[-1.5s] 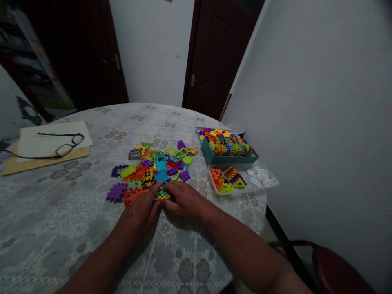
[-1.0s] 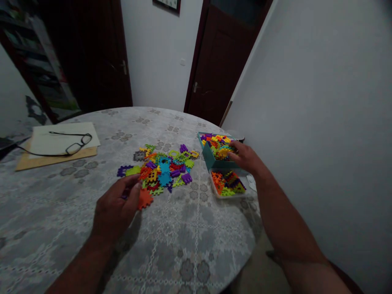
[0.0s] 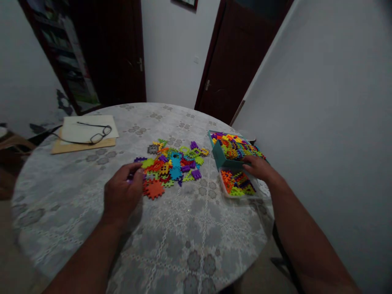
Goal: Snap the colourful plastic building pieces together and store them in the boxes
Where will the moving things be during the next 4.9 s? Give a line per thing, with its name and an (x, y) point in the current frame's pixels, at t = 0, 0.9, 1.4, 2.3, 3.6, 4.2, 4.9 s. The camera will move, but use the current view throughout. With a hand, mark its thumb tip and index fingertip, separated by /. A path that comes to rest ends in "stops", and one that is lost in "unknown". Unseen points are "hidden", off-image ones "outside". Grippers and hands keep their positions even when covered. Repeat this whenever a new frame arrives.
orange square building piece: (154, 189) (156, 194) (167, 186) (176, 179) (187, 178) (183, 182) (178, 185)
purple square building piece: (130, 176) (150, 180) (157, 180) (166, 178) (173, 181) (171, 185) (169, 186)
left hand: (142, 170)/(143, 166) (151, 182)/(152, 176) (163, 181)/(164, 178) (164, 173)/(163, 167) (172, 183)/(170, 172) (174, 187)/(175, 175) (174, 185)/(175, 176)
right hand: (245, 166)/(242, 163) (165, 201)/(160, 187) (173, 196)/(168, 180) (181, 189)/(177, 187) (186, 181)/(183, 174) (184, 186)/(179, 178) (185, 184)/(179, 178)

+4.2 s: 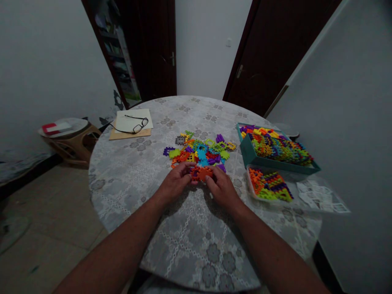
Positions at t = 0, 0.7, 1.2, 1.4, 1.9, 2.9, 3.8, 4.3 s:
orange square building piece: (205, 174) (201, 177) (196, 176) (195, 175) (175, 156) (191, 171) (179, 159) (179, 160)
left hand: (196, 178)/(198, 166) (196, 175)/(198, 167) (198, 180)/(202, 169) (198, 181)/(201, 169) (173, 158)/(170, 148) (189, 173)/(196, 164) (177, 159)/(176, 147) (178, 160)/(176, 149)
right hand: (206, 177)/(201, 170) (207, 176)/(201, 169) (200, 181)/(196, 167) (198, 182)/(196, 166) (204, 176)/(199, 168) (211, 169)/(206, 165) (199, 182)/(192, 171) (200, 178)/(196, 177)

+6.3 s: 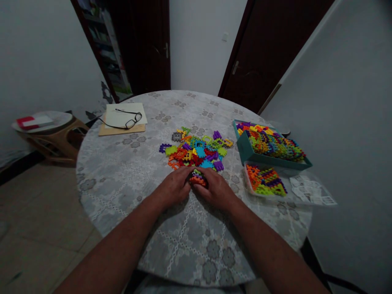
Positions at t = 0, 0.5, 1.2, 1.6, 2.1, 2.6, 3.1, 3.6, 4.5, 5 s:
orange square building piece: (197, 180) (198, 179) (278, 152) (275, 153) hidden hidden hidden hidden hidden hidden
red square building piece: hidden hidden hidden hidden (184, 165) (184, 165) (184, 165) (190, 168) (194, 173) (194, 182)
blue square building piece: (206, 165) (206, 165) (206, 165) (206, 165) (206, 165) (206, 165) (206, 165) (206, 165) (209, 166) (194, 173)
left hand: (188, 182)/(199, 169) (195, 181)/(199, 170) (190, 172)/(192, 170) (188, 169)/(189, 168) (179, 161)/(181, 161) (173, 161)/(174, 155) (180, 170)/(182, 165) (188, 177)/(190, 169) (188, 174)/(191, 171) (188, 180)/(195, 174)
right hand: (196, 185)/(193, 169) (201, 185)/(197, 175) (281, 157)/(276, 150) (280, 157)/(271, 153) (286, 158)/(279, 152) (218, 178)/(214, 170) (214, 170)/(211, 164) (222, 165)/(217, 159) (214, 168)/(208, 163) (199, 180)/(191, 173)

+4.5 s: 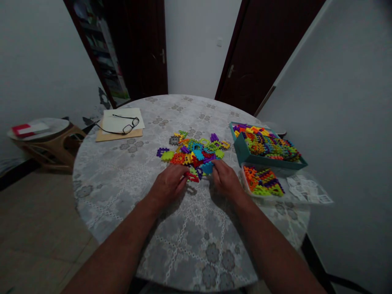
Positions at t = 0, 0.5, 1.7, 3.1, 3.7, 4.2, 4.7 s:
red square building piece: (192, 176) (192, 185) (174, 164) (192, 181) (190, 177) stops
blue square building piece: (207, 168) (192, 177) (179, 162) hidden hidden hidden hidden
green lattice square piece: hidden hidden (189, 183) (193, 177) (191, 173) stops
left hand: (186, 177)/(189, 174) (187, 183)/(194, 177) (178, 165)/(177, 162) (188, 184)/(191, 181) (186, 180)/(190, 175) (186, 179)/(189, 173) (187, 179)/(188, 172)
right hand: (212, 171)/(206, 166) (198, 183)/(189, 176) (192, 187)/(192, 181) (208, 170)/(203, 169) (200, 172)/(199, 161) (198, 171)/(195, 160) (200, 165)/(199, 154)

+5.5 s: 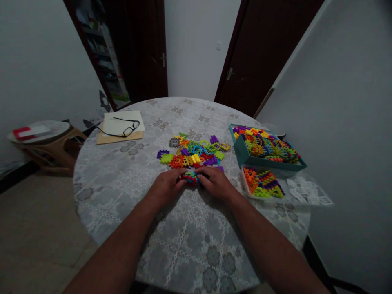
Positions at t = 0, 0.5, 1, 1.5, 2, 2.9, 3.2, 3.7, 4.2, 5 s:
red square building piece: (190, 180) (188, 179) (191, 179) (201, 186) (303, 155) hidden hidden hidden hidden hidden
left hand: (185, 181)/(189, 173) (188, 182)/(190, 173) (192, 184)/(193, 177) (196, 189)/(197, 178) (188, 177)/(188, 172) (172, 164)/(172, 162) (165, 163)/(166, 158) (170, 171)/(173, 162) (175, 177)/(175, 168) (180, 182)/(181, 182)
right hand: (199, 177)/(192, 174) (191, 181)/(189, 175) (193, 184)/(192, 177) (204, 190)/(205, 185) (299, 159)/(297, 154) (295, 162)/(286, 158) (259, 171)/(252, 169) (202, 173)/(197, 166) (200, 175)/(198, 171) (209, 175)/(205, 173)

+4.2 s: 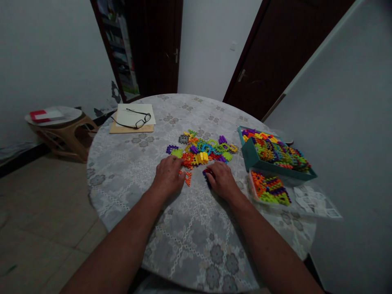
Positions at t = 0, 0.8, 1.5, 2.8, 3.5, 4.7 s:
orange triangular building piece: (187, 177) (192, 175) (198, 173) (199, 175) (198, 177) (199, 179)
purple triangular building piece: (206, 176) (209, 178) (205, 179) (198, 177) (197, 176) hidden
red triangular building piece: hidden hidden hidden (216, 177) (214, 179) (199, 177)
left hand: (183, 172)/(184, 163) (187, 178)/(189, 178) (192, 176)/(191, 178) (191, 179)/(193, 178) (192, 180)/(194, 179) (193, 182)/(195, 180)
right hand: (208, 174)/(206, 169) (216, 174)/(212, 172) (203, 185)/(205, 175) (220, 180)/(222, 178) (219, 177)/(219, 177) (219, 174)/(217, 173)

